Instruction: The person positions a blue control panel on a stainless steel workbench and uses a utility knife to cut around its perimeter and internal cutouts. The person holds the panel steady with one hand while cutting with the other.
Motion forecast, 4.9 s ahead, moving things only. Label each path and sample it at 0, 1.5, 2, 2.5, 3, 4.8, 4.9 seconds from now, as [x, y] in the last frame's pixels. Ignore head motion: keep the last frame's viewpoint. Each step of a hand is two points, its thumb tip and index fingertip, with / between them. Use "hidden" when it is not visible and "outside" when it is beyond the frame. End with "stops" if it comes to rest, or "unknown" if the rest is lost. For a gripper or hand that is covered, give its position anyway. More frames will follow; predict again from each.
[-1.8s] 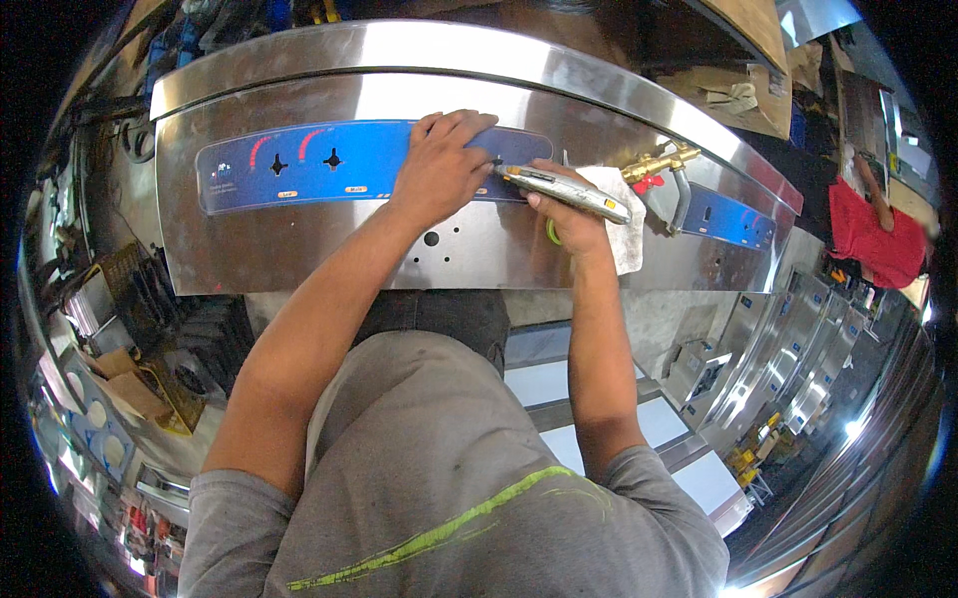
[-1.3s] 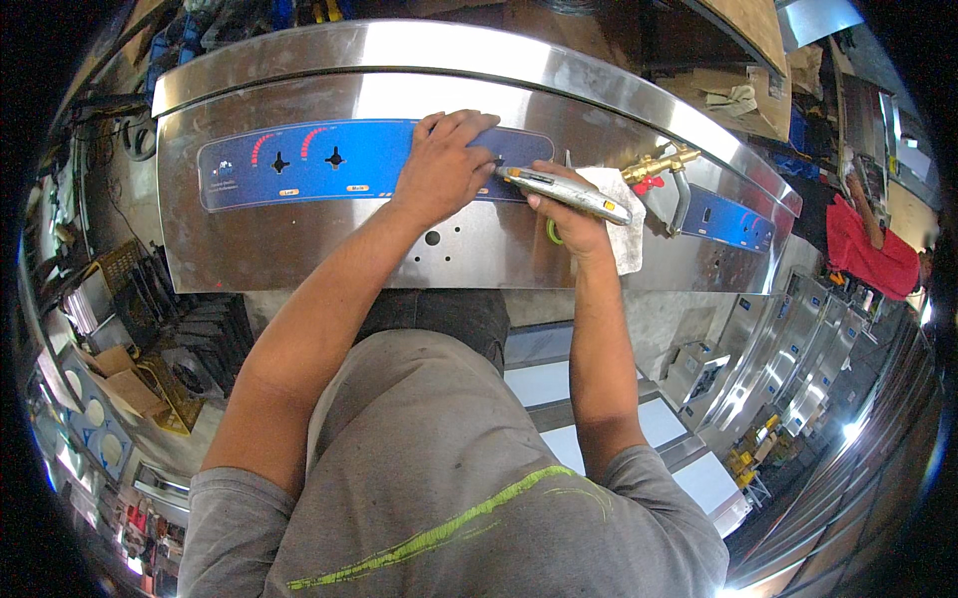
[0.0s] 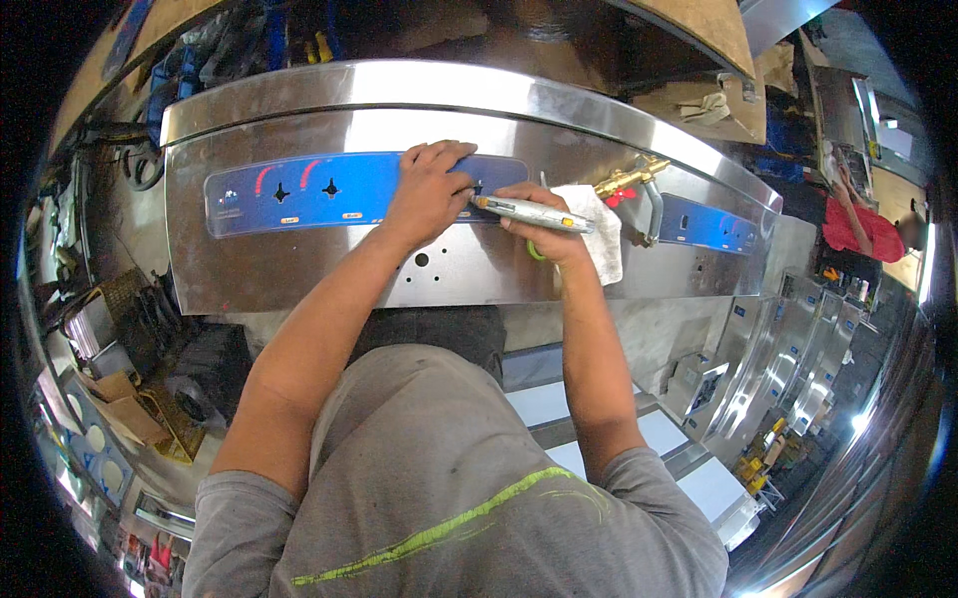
silver utility knife: [533, 214] [448, 247] [513, 199] [548, 156] [548, 158] [529, 169] [529, 169]
small blue rectangular cutout piece: hidden [419, 213] [427, 233] [436, 254] stops
left hand: [467, 194]/[470, 185] [405, 218]/[392, 214] [447, 221]/[445, 190] [455, 190]/[452, 165] [469, 214]/[463, 159] [477, 214]/[470, 157] [478, 215]/[470, 158]
right hand: [499, 225]/[497, 199] [480, 268]/[483, 238] [529, 231]/[536, 205] [542, 187]/[545, 162] [508, 183]/[502, 145] [496, 191]/[489, 166] [495, 193]/[488, 168]

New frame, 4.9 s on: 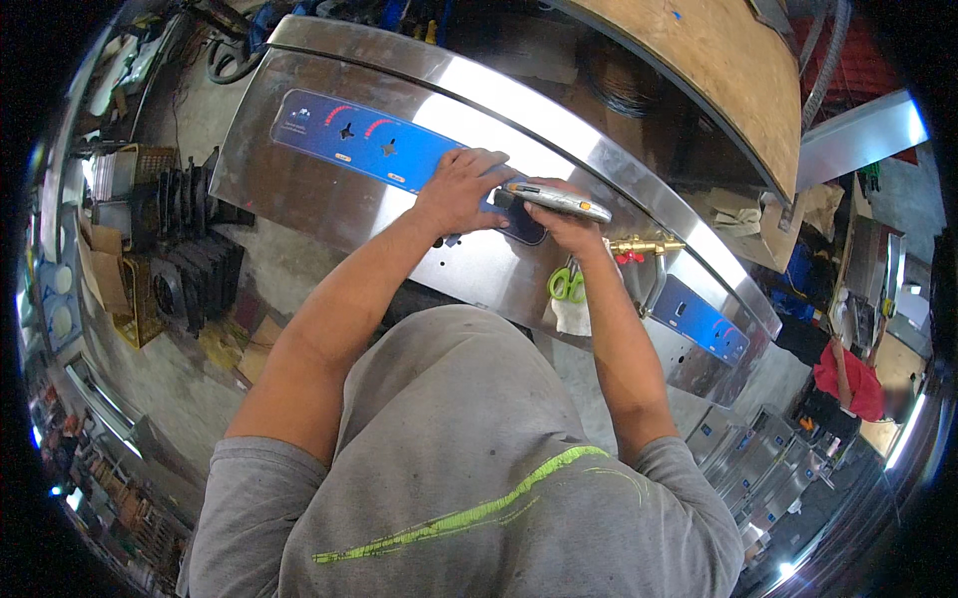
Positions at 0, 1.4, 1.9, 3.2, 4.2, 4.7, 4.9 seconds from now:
silver utility knife: [560, 200] [559, 199] [576, 194] [590, 163] [561, 185] stops
left hand: [501, 223]/[515, 172] [502, 220]/[516, 167] [503, 217]/[513, 169] [500, 200]/[512, 175] [488, 193]/[504, 177] stops
right hand: [523, 208]/[526, 186] [525, 205]/[530, 183] [539, 198]/[545, 174] [570, 182]/[582, 140] [548, 201]/[555, 164] [546, 201]/[547, 176] [547, 203]/[548, 173]

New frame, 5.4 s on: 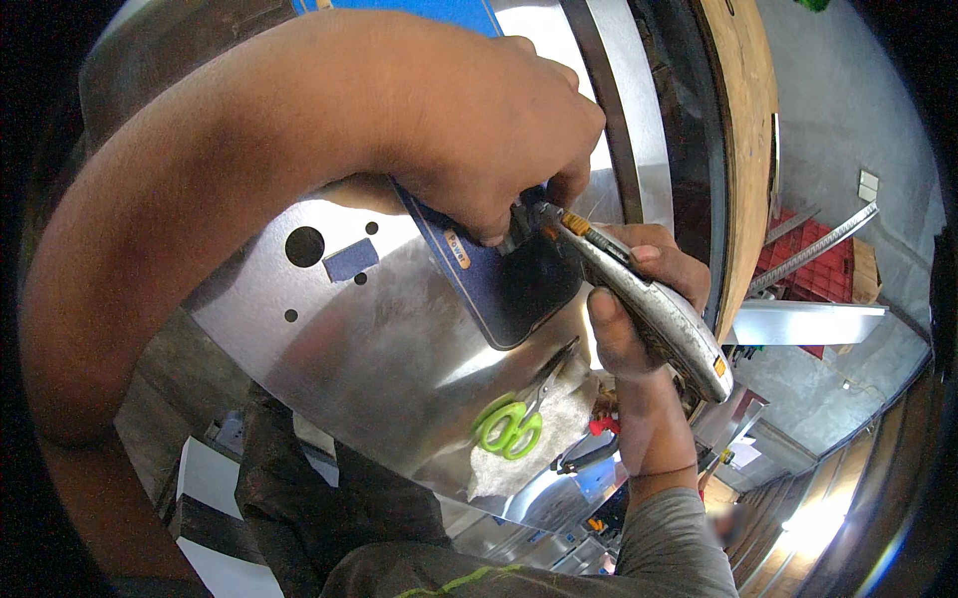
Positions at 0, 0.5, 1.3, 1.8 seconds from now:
silver utility knife: [639, 296] [635, 296] [625, 331] [623, 325]
left hand: [483, 213]/[535, 188] [480, 211]/[527, 194] [494, 213]/[529, 201] [492, 220]/[523, 204]
right hand: [585, 298]/[632, 247] [589, 307]/[639, 250] [557, 317]/[604, 275] [557, 316]/[596, 270]

